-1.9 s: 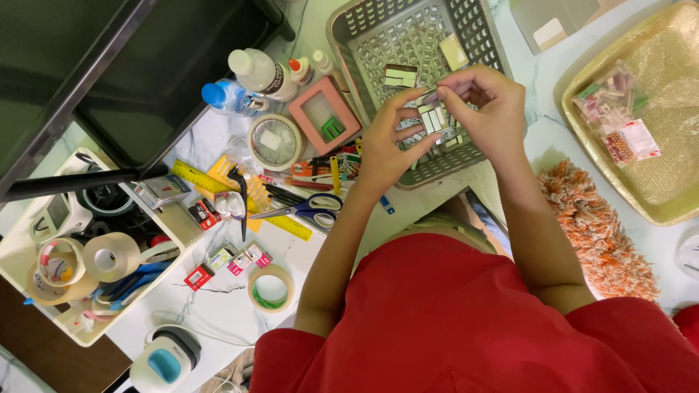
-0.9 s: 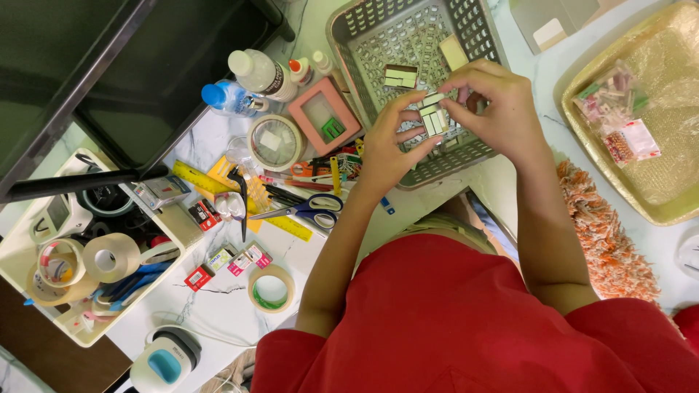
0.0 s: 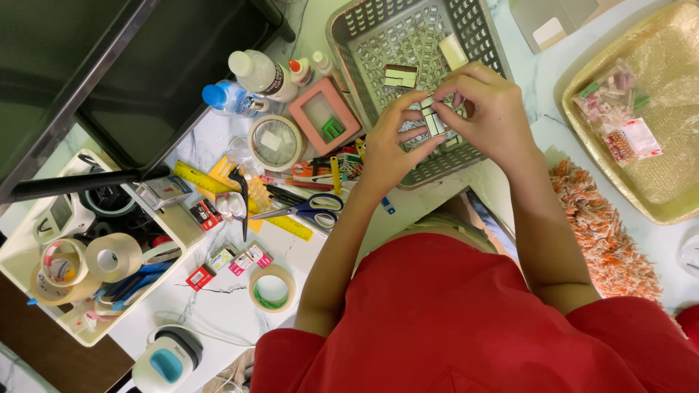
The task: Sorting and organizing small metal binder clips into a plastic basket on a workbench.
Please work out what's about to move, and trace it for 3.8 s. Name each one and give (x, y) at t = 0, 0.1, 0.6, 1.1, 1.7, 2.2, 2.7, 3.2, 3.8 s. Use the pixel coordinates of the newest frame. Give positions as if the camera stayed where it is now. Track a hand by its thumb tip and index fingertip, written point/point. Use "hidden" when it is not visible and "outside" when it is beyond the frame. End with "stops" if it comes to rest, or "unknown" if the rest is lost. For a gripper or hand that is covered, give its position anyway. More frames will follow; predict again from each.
small box tray filled with staples: (434, 117) (434, 118) (434, 117) (419, 107) (423, 109) (423, 110) (416, 106) (417, 107) (425, 114)
silver staple strip: hidden hidden hidden hidden hidden hidden (442, 114) (433, 103) hidden
left hand: (440, 139)/(426, 93) (441, 139)/(427, 97) (438, 140)/(427, 107) (424, 128)/(413, 98) (428, 130)/(416, 100) (429, 131)/(417, 100) (421, 128)/(409, 97) (423, 130)/(411, 99) (431, 136)/(420, 102)
right hand: (437, 105)/(439, 94) (436, 105)/(439, 94) (445, 101)/(438, 90) (455, 129)/(458, 109) (457, 117)/(457, 105) (449, 120)/(451, 107) (453, 114)/(454, 109) (442, 106)/(446, 95) (438, 111)/(439, 105)

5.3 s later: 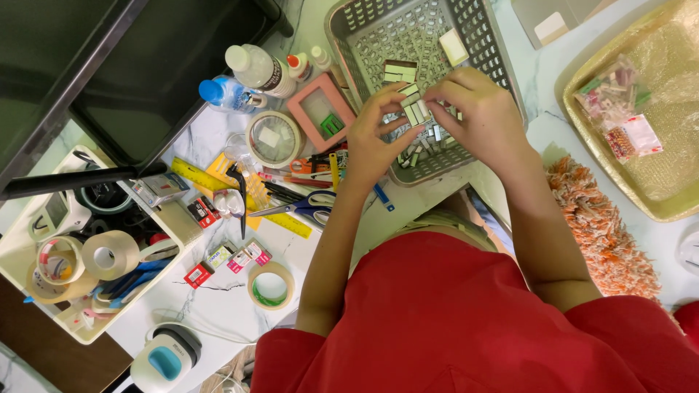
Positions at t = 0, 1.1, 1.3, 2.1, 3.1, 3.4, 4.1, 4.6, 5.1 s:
silver staple strip: hidden hidden hidden (433, 124) (427, 114) (426, 114) (424, 112) hidden hidden
right hand: (431, 104)/(432, 96) (427, 133)/(422, 122) (408, 141)/(408, 134) (436, 130)/(436, 118) (429, 108)/(428, 99) (427, 109)/(426, 98) (429, 105)/(425, 98) (420, 112)/(424, 101) (420, 111)/(425, 99)

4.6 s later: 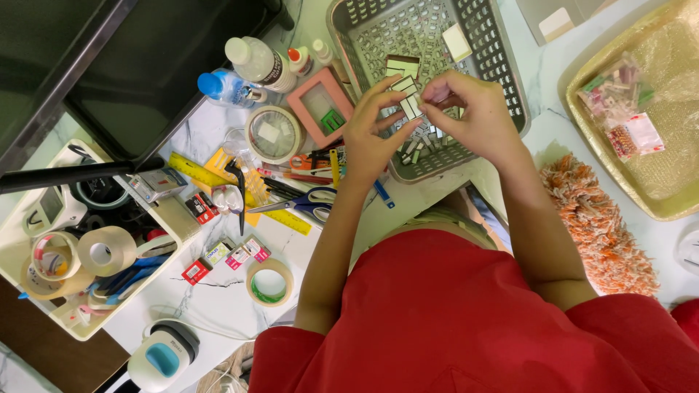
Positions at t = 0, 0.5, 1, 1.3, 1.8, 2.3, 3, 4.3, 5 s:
small box tray filled with staples: (408, 97) (408, 96) (391, 90) (392, 90) (396, 93) (402, 93) (388, 89) (411, 74) (413, 79)
left hand: (418, 122)/(405, 93) (418, 121)/(415, 101) (403, 113)/(393, 93) (404, 115)/(392, 91) (409, 115)/(393, 90) (415, 115)/(395, 87) (399, 110)/(378, 84) (415, 94)/(401, 57) (412, 102)/(406, 64)
right hand: (423, 109)/(427, 97) (423, 107)/(429, 95) (408, 141)/(400, 134) (412, 136)/(411, 129) (433, 94)/(434, 85) (425, 95)/(421, 83) (403, 134)/(401, 119) (433, 95)/(422, 75) (435, 96)/(422, 79)

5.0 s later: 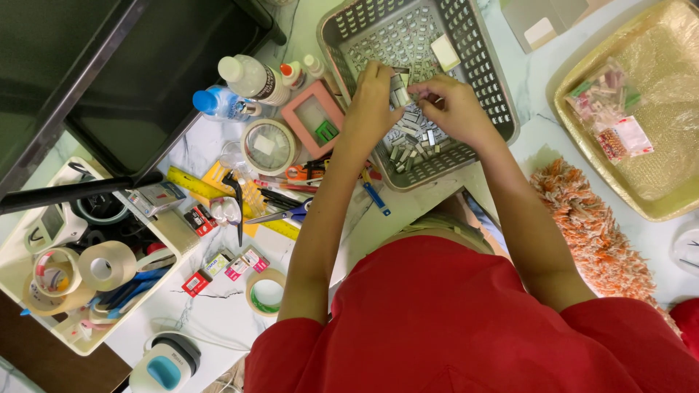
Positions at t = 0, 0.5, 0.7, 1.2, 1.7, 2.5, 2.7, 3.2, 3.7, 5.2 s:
small box tray filled with staples: (400, 90) (399, 45) stops
silver staple strip: hidden hidden hidden hidden hidden hidden (431, 115) (430, 104) (421, 98) (428, 116)
left hand: (402, 111)/(393, 75) (406, 65)/(386, 29) (410, 63)/(395, 30) (393, 131)/(399, 132) (396, 130)/(403, 126) (408, 139)/(413, 130) (427, 130)/(431, 117) (428, 117)/(423, 102) (418, 105)/(416, 93) (421, 119)/(424, 98)
right hand: (424, 104)/(410, 89) (427, 94)/(424, 87) (433, 94)/(430, 86) (452, 112)/(450, 104) (446, 125)/(442, 116) (449, 119)/(448, 112) (451, 121)/(448, 112) (451, 114)/(452, 104) (447, 119)/(447, 109) (433, 129)/(432, 104)

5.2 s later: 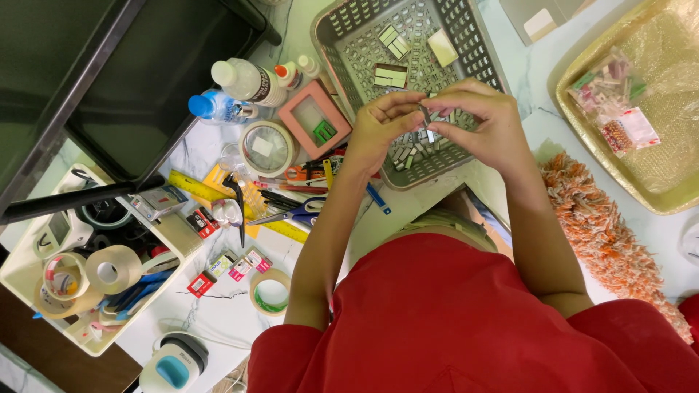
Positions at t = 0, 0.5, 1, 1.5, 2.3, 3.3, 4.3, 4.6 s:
small cream cardboard box tray: (442, 47) (442, 47) hidden hidden hidden hidden (395, 71) (396, 85)
silver staple strip: (425, 114) (416, 85) hidden hidden hidden hidden hidden hidden
left hand: (418, 117)/(420, 96) (411, 84)/(409, 72) (408, 40)/(403, 29) (394, 48)/(397, 33) (397, 56)/(400, 43) (405, 57)/(405, 40) (387, 85)/(383, 56) (389, 99)/(384, 72)
right hand: (430, 127)/(429, 101) (422, 93)/(427, 83) (416, 43)/(419, 37) (410, 44)/(414, 41) (411, 53)/(413, 44) (437, 69)/(434, 60) (416, 128)/(414, 121) (422, 132)/(413, 118)

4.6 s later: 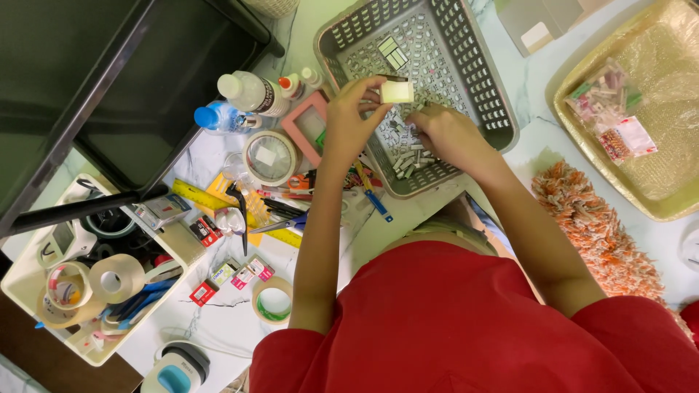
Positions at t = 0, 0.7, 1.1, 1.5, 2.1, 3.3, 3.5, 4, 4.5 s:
small cream cardboard box tray: (396, 93) (407, 113) (416, 109) (419, 111) (421, 113) (399, 107) (401, 109) stops
silver staple strip: hidden (426, 113) (416, 114) (417, 116) (423, 116) (399, 108) (402, 111) stops
left hand: (390, 106)/(384, 80) (401, 130)/(395, 107) (414, 127)/(404, 107) (416, 129)/(406, 107) (417, 130)/(407, 109) (395, 125)/(384, 106) (398, 126)/(387, 107) (401, 127)/(389, 107) (405, 129)/(394, 107)
right hand: (423, 138)/(413, 125) (436, 114)/(435, 101) (427, 115)/(428, 103) (427, 115)/(426, 103) (436, 115)/(436, 105) (449, 139)/(442, 131) (445, 115)/(445, 107) (442, 100)/(436, 89) (427, 108)/(428, 96)

